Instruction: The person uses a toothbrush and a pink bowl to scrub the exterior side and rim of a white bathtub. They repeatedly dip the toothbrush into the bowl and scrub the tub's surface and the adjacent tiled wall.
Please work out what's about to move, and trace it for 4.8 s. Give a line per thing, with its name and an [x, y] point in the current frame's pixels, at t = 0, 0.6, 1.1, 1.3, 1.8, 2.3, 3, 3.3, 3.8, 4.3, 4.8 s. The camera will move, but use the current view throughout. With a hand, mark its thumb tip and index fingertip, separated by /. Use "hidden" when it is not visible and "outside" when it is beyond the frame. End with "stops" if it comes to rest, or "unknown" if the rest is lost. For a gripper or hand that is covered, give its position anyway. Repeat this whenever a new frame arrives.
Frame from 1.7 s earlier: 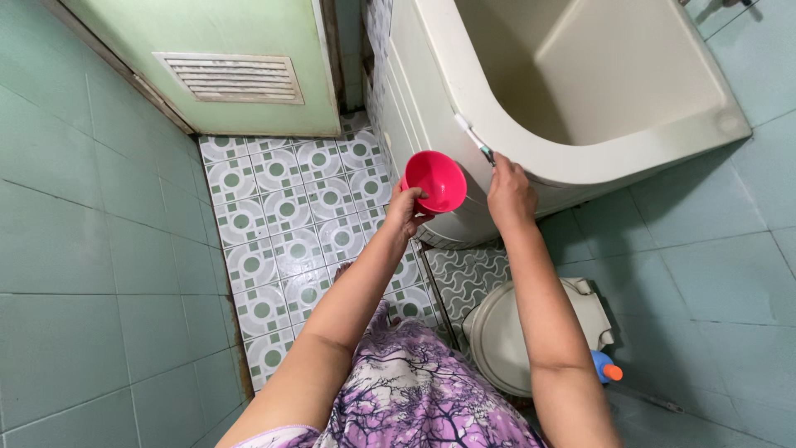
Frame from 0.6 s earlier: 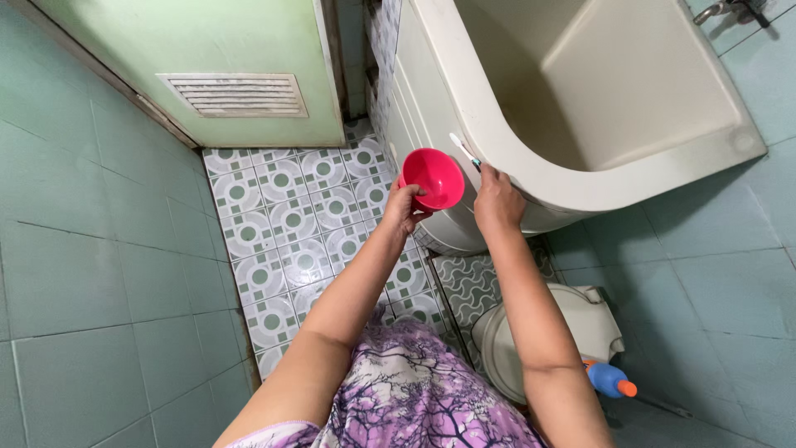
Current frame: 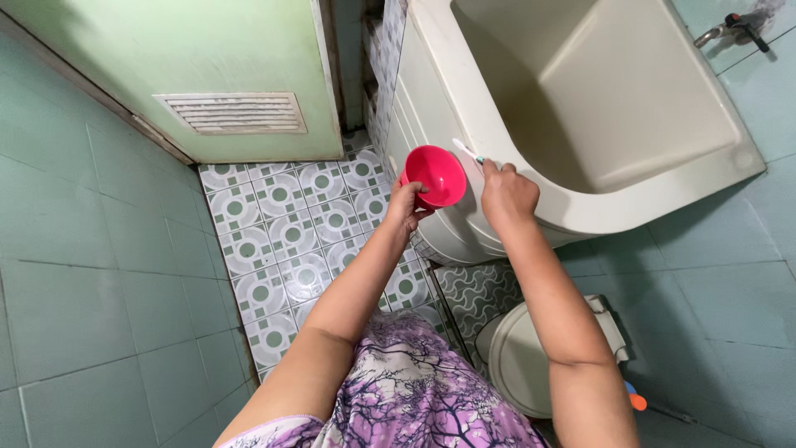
pink plastic bowl: [435, 175] [431, 164] [431, 156] [431, 152] [430, 144] [426, 138] [434, 130] [436, 126] [435, 122] [428, 114] [425, 116]
white and green toothbrush: [474, 156] [470, 133] [466, 123] [465, 110] [464, 97] [447, 126] [465, 99] [463, 89] [462, 72] [453, 57] [455, 76]
left hand: [424, 189]/[413, 167] [420, 174]/[408, 153] [420, 166]/[408, 146] [420, 162]/[406, 143] [420, 153]/[407, 136] [416, 149]/[400, 129] [423, 142]/[408, 120] [426, 137]/[412, 117] [426, 130]/[411, 114] [420, 123]/[403, 109] [415, 125]/[401, 109]
right hand: [493, 178]/[488, 167] [489, 156]/[485, 141] [482, 145]/[478, 129] [482, 138]/[478, 119] [479, 127]/[478, 107] [473, 139]/[464, 134] [484, 122]/[482, 110] [481, 116]/[482, 101] [477, 102]/[475, 79] [465, 81]/[464, 62] [469, 102]/[470, 82]

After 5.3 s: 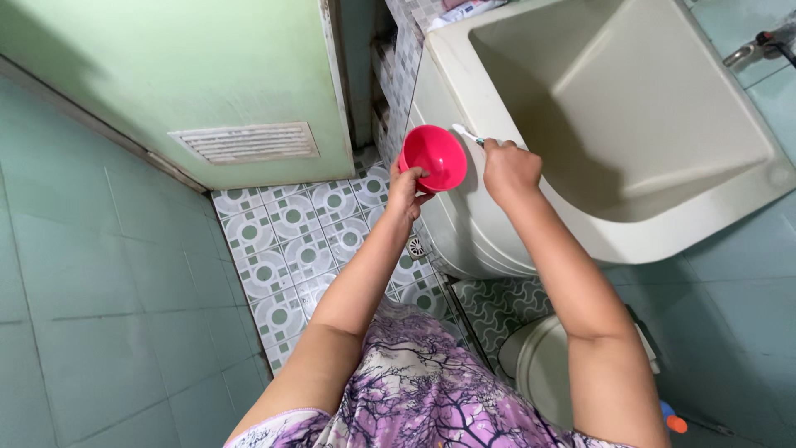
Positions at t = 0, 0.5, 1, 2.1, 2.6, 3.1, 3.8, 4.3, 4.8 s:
pink plastic bowl: [434, 158] [447, 172] [447, 181] [442, 154] [438, 131] [439, 121] [436, 119] [439, 127] [439, 137]
white and green toothbrush: [475, 138] [469, 200] [509, 161] [489, 118] [485, 95] [481, 83] [481, 83] [483, 94] [494, 108]
left hand: [424, 173]/[405, 151] [436, 192]/[412, 166] [437, 201]/[417, 176] [431, 171]/[413, 145] [430, 147]/[409, 129] [429, 136]/[407, 119] [427, 133]/[408, 116] [429, 140]/[411, 122] [429, 150]/[412, 133]
right hand: [492, 154]/[491, 149] [490, 206]/[483, 202] [525, 180]/[525, 168] [506, 144]/[506, 136] [499, 127]/[499, 117] [495, 111]/[496, 104] [496, 108]/[495, 99] [494, 122]/[498, 115] [505, 139]/[507, 127]

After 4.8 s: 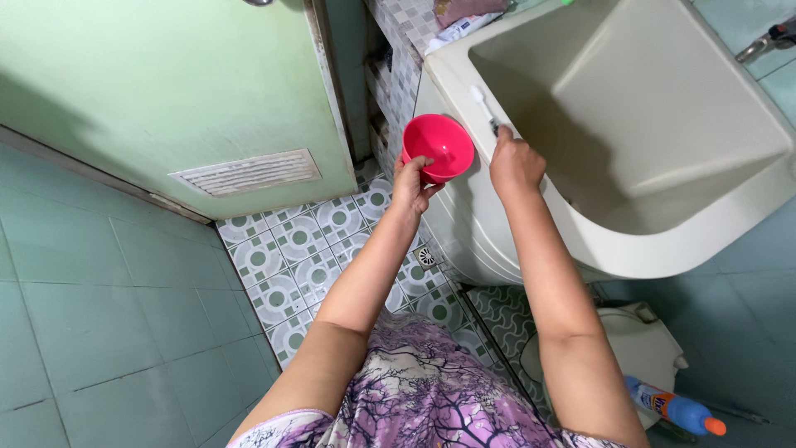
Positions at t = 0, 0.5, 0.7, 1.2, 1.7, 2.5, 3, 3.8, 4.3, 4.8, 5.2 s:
white and green toothbrush: [489, 115] [485, 128] [461, 155] [454, 176] [498, 129] [488, 115] [479, 109] [482, 111] [488, 108] [474, 115] [479, 108]
right hand: [503, 143]/[503, 131] [498, 149]/[498, 139] [483, 174]/[480, 164] [474, 187]/[470, 181] [513, 159]/[509, 135] [495, 147]/[496, 126] [491, 138]/[490, 117] [492, 139]/[491, 127] [496, 140]/[497, 126] [489, 145]/[489, 124] [494, 132]/[491, 119]

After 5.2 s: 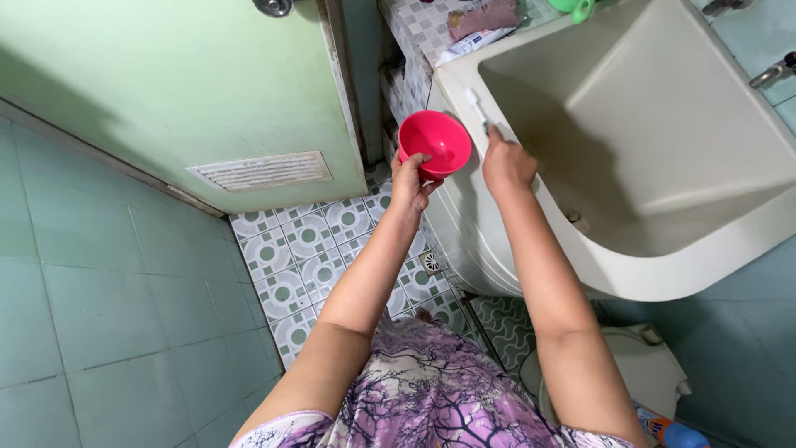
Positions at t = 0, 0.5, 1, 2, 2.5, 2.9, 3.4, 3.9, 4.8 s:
pink plastic bowl: [435, 143] [432, 140] [432, 138] [434, 127] [435, 125] [437, 128] [435, 130] stops
white and green toothbrush: [481, 116] [482, 105] [480, 104] [468, 99] [484, 92] [489, 94] [469, 107] [483, 92] [481, 105]
left hand: [426, 158]/[411, 141] [424, 155]/[403, 138] [425, 153]/[403, 140] [424, 137]/[406, 124] [425, 137]/[406, 123] [427, 138]/[409, 123] [425, 140]/[409, 126] stops
right hand: [495, 140]/[493, 127] [496, 131]/[492, 118] [494, 132]/[493, 116] [485, 124]/[483, 107] [487, 126]/[491, 108] [492, 128]/[496, 110] [485, 137]/[485, 120] [492, 124]/[492, 109] [488, 138]/[490, 120]

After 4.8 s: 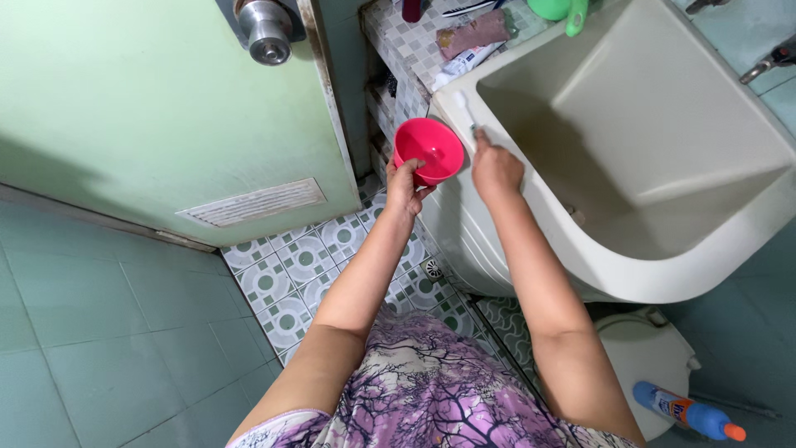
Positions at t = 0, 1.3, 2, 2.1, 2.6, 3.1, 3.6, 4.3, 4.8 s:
pink plastic bowl: [429, 151] [435, 159] stops
white and green toothbrush: [470, 118] [476, 132] [470, 139] [482, 133] [494, 130] [468, 151] [467, 123] [470, 125] [467, 118]
left hand: [420, 162]/[402, 148] [427, 170]/[411, 153] [431, 170]/[413, 156] [431, 171]/[413, 156] [432, 171]/[415, 155] [426, 182]/[415, 167] [427, 179]/[413, 161] [431, 176]/[414, 160] [432, 174]/[418, 157]
right hand: [480, 150]/[480, 132] [486, 164]/[488, 153] [483, 170]/[485, 150] [490, 166]/[492, 149] [501, 165]/[503, 145] [482, 185]/[482, 168] [478, 159]/[478, 137] [481, 167]/[487, 143] [475, 158]/[480, 133]

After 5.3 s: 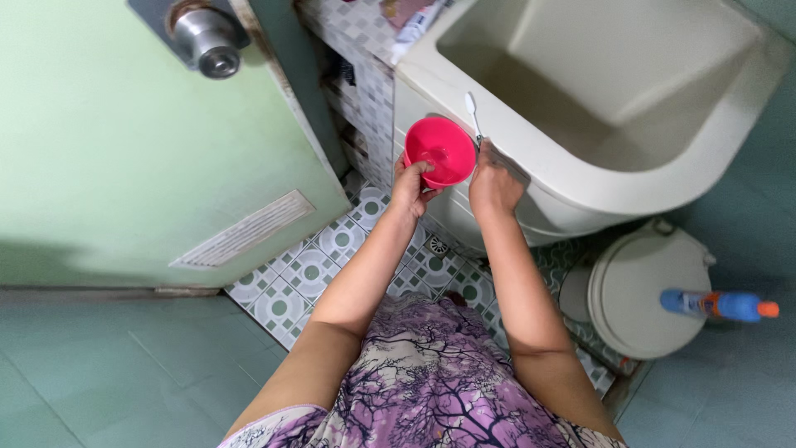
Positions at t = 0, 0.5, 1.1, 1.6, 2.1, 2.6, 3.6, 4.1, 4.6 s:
pink plastic bowl: [440, 151] [464, 182] [510, 220] [519, 233] [507, 231] [510, 224] [504, 219] [506, 222] [513, 229]
white and green toothbrush: [475, 121] [495, 150] [575, 208] [585, 191] [554, 228] [545, 231] [556, 206] [565, 208] [575, 221]
left hand: [430, 166]/[414, 149] [454, 195]/[440, 174] [497, 232]/[485, 211] [510, 245]/[497, 224] [495, 249]/[477, 218] [497, 241]/[483, 214] [493, 233]/[482, 211] [496, 235]/[480, 213] [503, 243]/[489, 217]
right hand: [481, 165]/[486, 143] [496, 193]/[505, 170] [576, 244]/[579, 229] [585, 226]/[588, 209] [573, 254]/[567, 238] [563, 253]/[562, 236] [579, 216]/[576, 209] [591, 222]/[591, 213] [595, 239]/[597, 232]

